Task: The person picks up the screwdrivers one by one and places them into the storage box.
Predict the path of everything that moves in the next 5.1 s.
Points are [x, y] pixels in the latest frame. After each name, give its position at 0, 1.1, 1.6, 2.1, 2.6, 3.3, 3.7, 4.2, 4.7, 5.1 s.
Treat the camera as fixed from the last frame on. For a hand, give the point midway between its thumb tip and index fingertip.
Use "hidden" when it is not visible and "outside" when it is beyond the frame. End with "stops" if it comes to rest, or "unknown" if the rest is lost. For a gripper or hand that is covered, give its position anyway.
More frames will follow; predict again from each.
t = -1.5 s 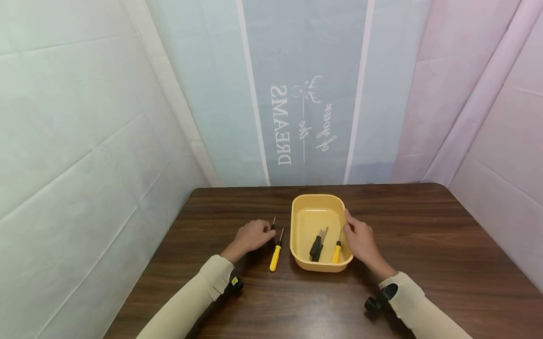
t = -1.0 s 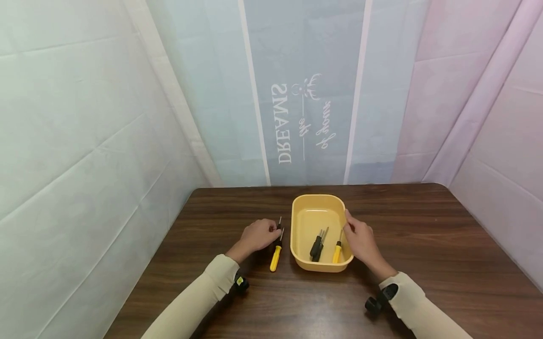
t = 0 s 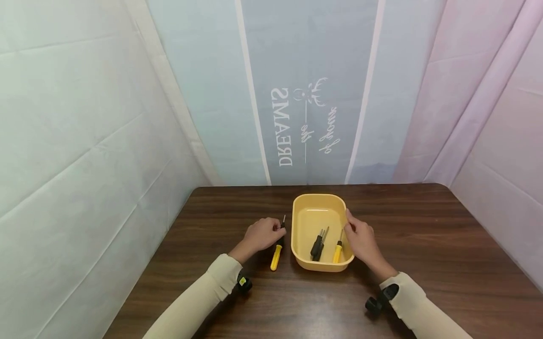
small black-handled screwdriver: [283, 227] [289, 225] [292, 231] [295, 231] [297, 225] [304, 223] [308, 225] [314, 228] [316, 227] [320, 229]
left hand: [284, 236] [291, 234] [295, 240] [297, 240] [300, 232] [306, 230] [311, 232] [317, 235] [318, 235] [323, 238]

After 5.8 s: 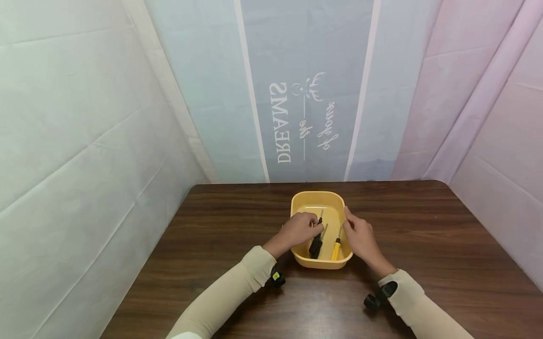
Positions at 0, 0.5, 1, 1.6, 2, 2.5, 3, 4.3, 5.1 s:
small black-handled screwdriver: [320, 222] [322, 227] [323, 229] [323, 230] [321, 229] [321, 231] [321, 232] [320, 237] [323, 245]
left hand: [323, 231] [327, 236] [327, 238] [326, 239] [325, 238] [324, 239] [324, 241] [322, 244] [324, 254]

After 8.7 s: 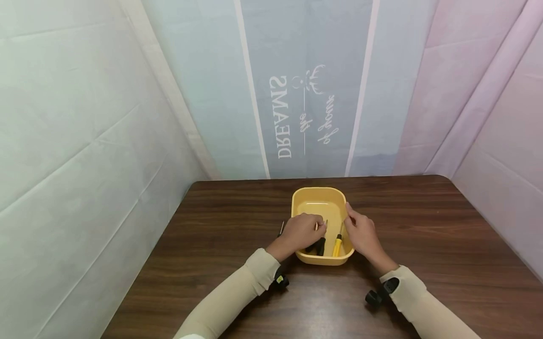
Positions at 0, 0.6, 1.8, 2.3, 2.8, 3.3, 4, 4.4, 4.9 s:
left hand: [327, 231] [321, 217] [302, 223] [292, 224] [285, 229] [283, 232] [281, 237] [283, 243] [285, 249]

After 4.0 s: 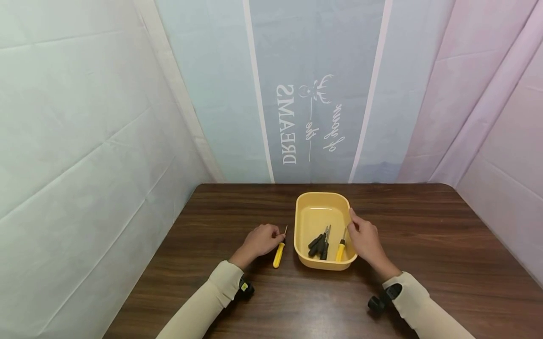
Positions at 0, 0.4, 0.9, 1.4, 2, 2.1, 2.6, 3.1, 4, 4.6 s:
yellow-handled screwdriver: [280, 248] [280, 248] [280, 248] [280, 248] [285, 262] [286, 261] [291, 251] [295, 247] [300, 241] [310, 246]
left hand: [286, 242] [287, 248] [289, 254] [288, 258] [287, 258] [288, 256] [292, 247] [296, 243] [302, 236] [310, 239]

